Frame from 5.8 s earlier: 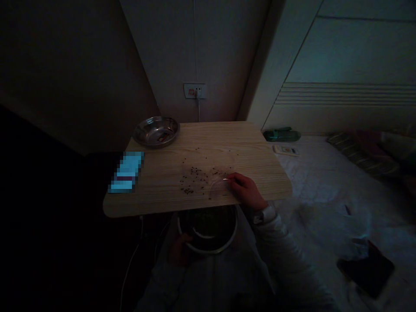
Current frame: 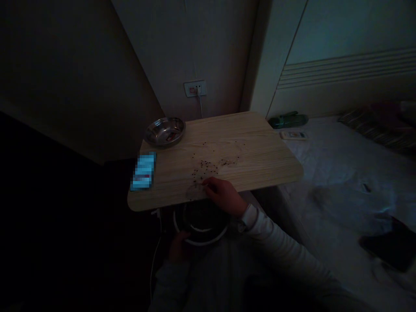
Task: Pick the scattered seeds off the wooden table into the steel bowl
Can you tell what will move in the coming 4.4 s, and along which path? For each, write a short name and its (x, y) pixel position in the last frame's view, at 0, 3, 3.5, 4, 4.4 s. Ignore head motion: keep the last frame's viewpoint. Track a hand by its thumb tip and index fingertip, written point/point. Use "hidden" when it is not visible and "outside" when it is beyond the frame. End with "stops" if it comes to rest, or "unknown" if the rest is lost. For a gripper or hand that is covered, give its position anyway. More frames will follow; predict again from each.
clear round plastic lid: (196, 192) (195, 193) (195, 194) (190, 193) (205, 181)
right hand: (206, 189)/(201, 185) (205, 188)/(200, 186) (204, 189)/(198, 187) (201, 193)/(197, 190) (214, 183)/(212, 179)

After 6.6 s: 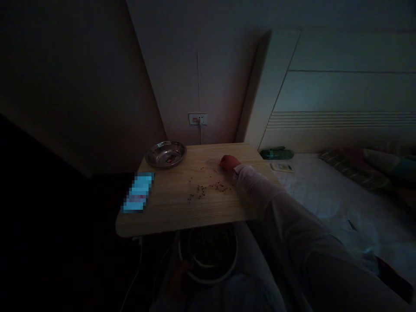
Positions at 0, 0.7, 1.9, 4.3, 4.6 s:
clear round plastic lid: (215, 166) (197, 174) (193, 192) (212, 195) (211, 196)
scattered dark seeds: (207, 189) (202, 190) (197, 198) (207, 193) (207, 193)
right hand: (221, 165)/(221, 166) (203, 169)/(200, 167) (204, 194)/(198, 192) (222, 193)/(214, 190) (221, 196)/(214, 192)

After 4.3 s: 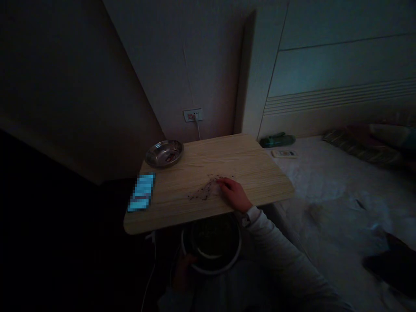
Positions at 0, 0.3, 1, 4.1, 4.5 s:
clear round plastic lid: (212, 188) (211, 189) (212, 192) (205, 203) (203, 215)
right hand: (221, 185)/(214, 183) (221, 188)/(214, 185) (221, 189)/(214, 187) (216, 200)/(210, 197) (211, 209)/(204, 208)

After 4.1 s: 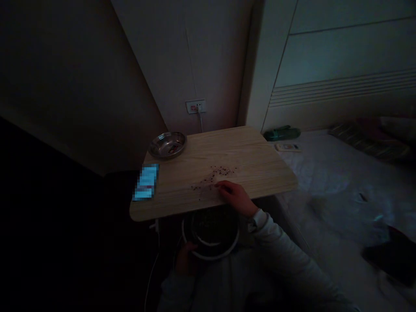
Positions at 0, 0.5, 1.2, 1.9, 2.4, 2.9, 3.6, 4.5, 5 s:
clear round plastic lid: (209, 193) (207, 204) (206, 197) (234, 178) (228, 177) (221, 178) (219, 178) (220, 181) (219, 182)
large steel bowl of seeds: (210, 231) (206, 231) (209, 233) (223, 228) hidden hidden (221, 229) stops
left hand: (196, 244)/(194, 242) (194, 245)/(193, 243) (198, 245)/(195, 242) (209, 240)/(207, 236) unknown
right hand: (219, 190)/(213, 188) (214, 199)/(207, 198) (214, 198)/(213, 195) (243, 177)/(241, 175) (238, 173)/(234, 173) (230, 172)/(225, 172) (229, 174)/(224, 173) stops

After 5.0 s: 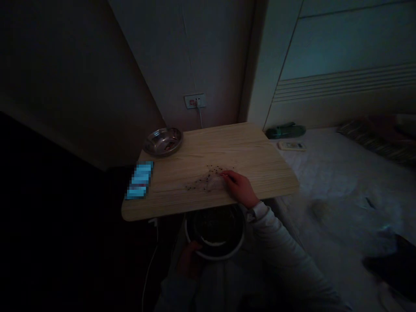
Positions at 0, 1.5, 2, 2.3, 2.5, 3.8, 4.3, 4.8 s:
clear round plastic lid: (214, 182) (214, 187) (215, 196) (215, 193) (210, 189) (211, 187) (210, 189) (215, 188)
left hand: (204, 244)/(205, 238) (199, 242)/(196, 237) (202, 241)/(199, 238) unknown
right hand: (224, 176)/(218, 175) (222, 180)/(217, 180) (222, 188)/(217, 188) (224, 188)/(218, 187) (221, 184)/(216, 183) (222, 183)/(218, 183) (219, 187)/(215, 186) (223, 188)/(221, 186)

